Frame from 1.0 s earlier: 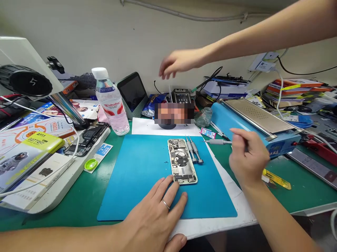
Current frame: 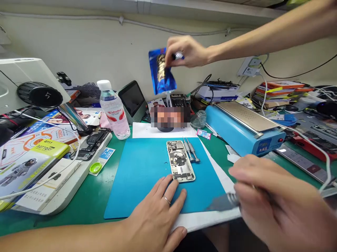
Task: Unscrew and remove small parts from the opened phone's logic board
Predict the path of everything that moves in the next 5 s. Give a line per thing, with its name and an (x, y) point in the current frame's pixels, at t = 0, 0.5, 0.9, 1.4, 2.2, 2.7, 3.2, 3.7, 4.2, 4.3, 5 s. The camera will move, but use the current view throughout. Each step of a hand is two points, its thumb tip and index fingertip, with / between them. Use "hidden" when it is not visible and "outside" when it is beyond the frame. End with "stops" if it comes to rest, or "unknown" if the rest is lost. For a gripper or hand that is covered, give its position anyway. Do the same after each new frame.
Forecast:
grey precision screwdriver: (232, 200) (215, 170) (212, 165) (207, 155) (191, 161) stops
right hand: (236, 172)/(228, 171) (213, 158)/(210, 154) (205, 169)/(209, 150) (194, 158)/(208, 143) (183, 166)/(187, 151) (181, 166)/(185, 152) (181, 167)/(185, 152) (183, 166)/(184, 151) (183, 166)/(184, 150) (182, 166)/(184, 150) (182, 164)/(186, 147)

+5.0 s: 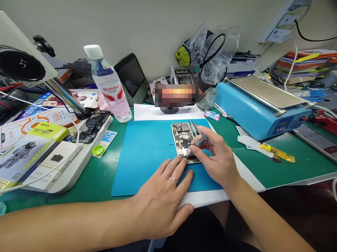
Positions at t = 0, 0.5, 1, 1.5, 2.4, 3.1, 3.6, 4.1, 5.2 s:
right hand: (191, 146)/(198, 127) (193, 146)/(200, 126) (192, 146)/(200, 126) (192, 147)/(197, 128) (192, 149)/(192, 133) (194, 148)/(195, 131) (198, 147)/(198, 127) (194, 147)/(196, 130) (196, 146)/(202, 126)

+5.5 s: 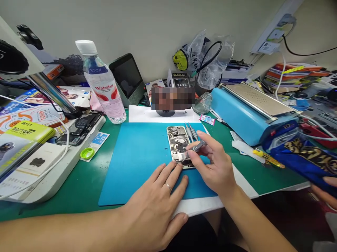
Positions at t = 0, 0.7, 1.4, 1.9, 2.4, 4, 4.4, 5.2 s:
grey precision screwdriver: (196, 148) (193, 151) (194, 149) (199, 146) (208, 143) hidden (235, 155) (213, 146)
right hand: (191, 151)/(197, 131) (189, 153)/(193, 135) (191, 153)/(196, 133) (195, 149)/(202, 127) (201, 146)/(208, 126) unknown

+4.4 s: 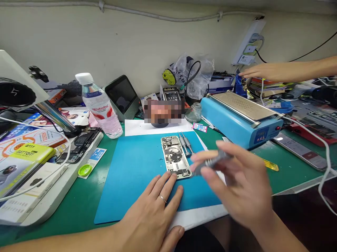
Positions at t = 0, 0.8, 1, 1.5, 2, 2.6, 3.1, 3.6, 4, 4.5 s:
grey precision screwdriver: (212, 162) (200, 154) (197, 154) (197, 156) (195, 158) (193, 157) stops
right hand: (203, 169)/(204, 153) (195, 158)/(199, 142) (195, 158)/(199, 142) (193, 160)/(197, 144) (190, 161)/(195, 146) (190, 160)/(194, 146) (194, 161)/(192, 146) (191, 161)/(192, 146) (189, 161)/(191, 147) (192, 159)/(193, 142)

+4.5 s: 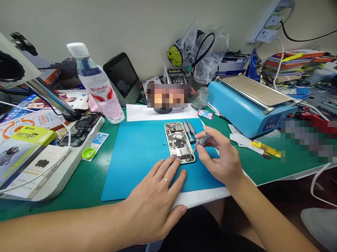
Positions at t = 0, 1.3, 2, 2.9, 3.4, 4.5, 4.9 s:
grey precision screwdriver: (202, 141) (205, 143) (209, 140) (214, 138) (213, 137) (198, 158) (197, 164)
right hand: (199, 145)/(203, 126) (198, 147)/(210, 125) (202, 144)/(215, 123) (206, 141)/(219, 119) (208, 139)/(203, 134) (191, 156)/(186, 156) (190, 162)/(186, 161)

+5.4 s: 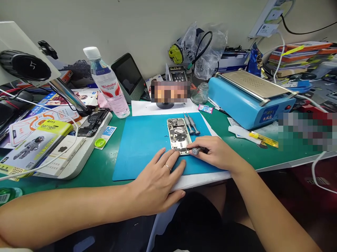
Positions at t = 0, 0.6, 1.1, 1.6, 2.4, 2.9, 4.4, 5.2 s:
grey precision screwdriver: (195, 151) (195, 153) (195, 151) (194, 152) (194, 152) (194, 152) (197, 153) (212, 136)
small black phone component: (184, 149) (184, 149) (184, 149) (184, 149) (184, 149) (185, 148) (183, 149) (195, 132)
right hand: (191, 150)/(186, 150) (189, 152)/(186, 149) (188, 152)/(185, 149) (190, 149)/(185, 147) (190, 150)/(185, 147) (189, 150)/(184, 147) (189, 151)/(184, 148) (202, 132)/(197, 130)

